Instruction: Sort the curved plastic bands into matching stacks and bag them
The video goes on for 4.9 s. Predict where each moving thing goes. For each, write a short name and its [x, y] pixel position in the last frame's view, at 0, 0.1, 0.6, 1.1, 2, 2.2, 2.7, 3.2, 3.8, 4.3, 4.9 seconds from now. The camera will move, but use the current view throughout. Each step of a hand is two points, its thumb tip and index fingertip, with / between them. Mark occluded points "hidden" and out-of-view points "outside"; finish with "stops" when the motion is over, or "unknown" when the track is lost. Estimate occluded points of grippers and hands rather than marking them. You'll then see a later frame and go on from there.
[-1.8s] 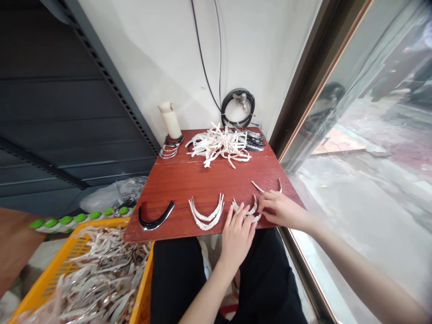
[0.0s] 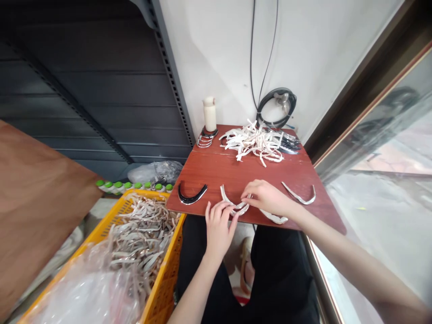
white curved band: hidden hidden hidden hidden [261, 153] [261, 156] [246, 163] [252, 170] [231, 192] [230, 182] [232, 190]
left hand: [237, 216]/[238, 209] [235, 216]/[237, 212] [236, 216]/[240, 215] [236, 215]/[237, 210] [236, 215]/[237, 211] [236, 216]/[237, 211] [237, 216]/[237, 211] [234, 218]/[233, 206] [232, 216]/[241, 209] [235, 205]/[236, 196] [237, 208]/[238, 198]
right hand: [244, 200]/[243, 202] [238, 202]/[238, 203] [236, 202]/[236, 203] [233, 196]/[233, 199] [262, 140]/[264, 146] [259, 147]/[260, 146] [244, 168]/[242, 166] [264, 168]/[263, 172] [233, 212]/[230, 195] [230, 182]/[230, 184] [242, 161]/[244, 162]

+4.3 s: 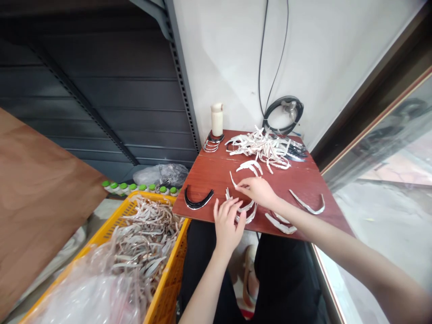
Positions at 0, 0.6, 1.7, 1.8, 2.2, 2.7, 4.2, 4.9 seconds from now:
white curved band: [247, 167] [247, 165] [284, 182] [284, 189] [294, 190] [279, 197] [281, 202] [281, 202]
white curved band: [256, 163] [256, 163] [256, 163] [256, 163] [256, 163] [256, 163] [304, 168] [275, 195]
left hand: [243, 212]/[244, 202] [245, 214]/[246, 205] [254, 218]/[254, 206] [271, 225]/[274, 214] [297, 232]/[294, 217] stops
right hand: [238, 188]/[237, 190] [249, 167]/[251, 167] [290, 183]/[287, 183] [290, 190]/[287, 188] [298, 189]/[297, 192] [276, 199]/[281, 204] [298, 165]/[293, 166] [279, 192]/[272, 192]

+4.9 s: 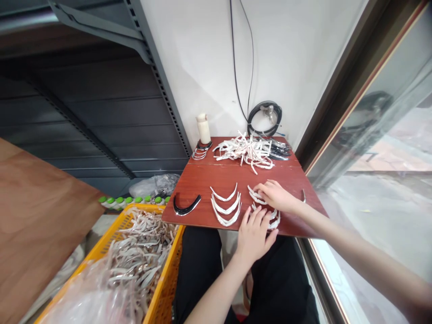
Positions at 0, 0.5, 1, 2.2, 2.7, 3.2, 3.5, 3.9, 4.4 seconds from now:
thick stack of white curved bands: [273, 221] [272, 220] [264, 218] hidden [266, 221] stops
clear zip bag: hidden hidden hidden hidden outside [178, 287] [203, 261] [215, 263] [238, 283]
left hand: [276, 230]/[272, 213] [273, 228]/[268, 212] [266, 229]/[262, 215] [107, 322]/outside [79, 316]/[89, 319] unknown
right hand: [260, 192]/[255, 192] [259, 201]/[259, 203] [263, 211]/[262, 215] unknown

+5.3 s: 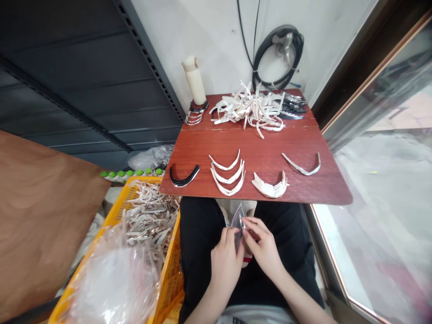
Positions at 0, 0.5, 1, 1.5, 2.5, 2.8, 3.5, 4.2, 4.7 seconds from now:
thick stack of white curved bands: [271, 188] [269, 188] [269, 187] [269, 187] [266, 189] [253, 243] [251, 224] [253, 234] [255, 241]
clear zip bag: [238, 226] [236, 225] [237, 225] [236, 224] [240, 223] [243, 225] [248, 225] [252, 230] [252, 233]
left hand: [238, 239]/[239, 234] [234, 235]/[235, 233] [235, 234]/[237, 232] [235, 235]/[237, 232] [240, 234]/[240, 226] [241, 237]/[240, 227] [246, 251]/[249, 223] [250, 257]/[252, 222] [243, 248]/[247, 221]
right hand: [245, 231]/[239, 222] [275, 200]/[276, 195] [274, 196]/[275, 192] [273, 193]/[274, 189] [270, 200]/[267, 193] [261, 252]/[254, 243] [249, 237]/[244, 234] [257, 242]/[252, 232] [262, 232]/[267, 238]

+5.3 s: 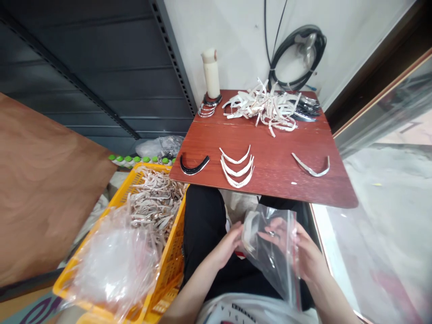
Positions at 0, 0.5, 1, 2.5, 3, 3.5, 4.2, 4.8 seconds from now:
thick stack of white curved bands: [250, 233] [249, 229] [246, 225] [247, 232] [248, 228] [248, 227] [249, 237] [250, 233]
clear zip bag: [272, 248] [281, 246] [271, 242] [273, 239] [272, 241] [269, 239] [275, 243] [279, 247]
left hand: [242, 226]/[246, 224] [248, 232]/[247, 225] [250, 231]/[246, 216] [243, 228]/[247, 220] [246, 231]/[248, 220] [247, 230]/[248, 222] [249, 233]/[247, 224] [255, 238]/[252, 221]
right hand: [290, 233]/[283, 235] [312, 235]/[301, 231] [296, 237]/[299, 245] [289, 241]/[281, 235] [265, 236]/[257, 231] [248, 236]/[250, 239] [265, 228]/[271, 239] [256, 232]/[253, 233]

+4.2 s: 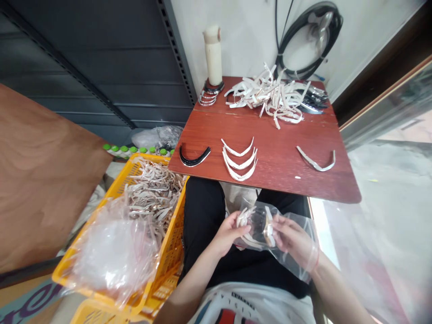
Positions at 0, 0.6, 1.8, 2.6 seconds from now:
thick stack of white curved bands: [251, 230] [251, 226] [243, 238] [248, 236]
clear zip bag: [277, 237] [281, 240] [266, 238] [274, 237]
left hand: [251, 227]/[248, 217] [256, 231]/[253, 215] [241, 219]/[242, 221] [243, 227]/[246, 214]
right hand: [268, 222]/[273, 232] [258, 226]/[254, 226] [289, 223]/[285, 223] [297, 218]/[297, 222]

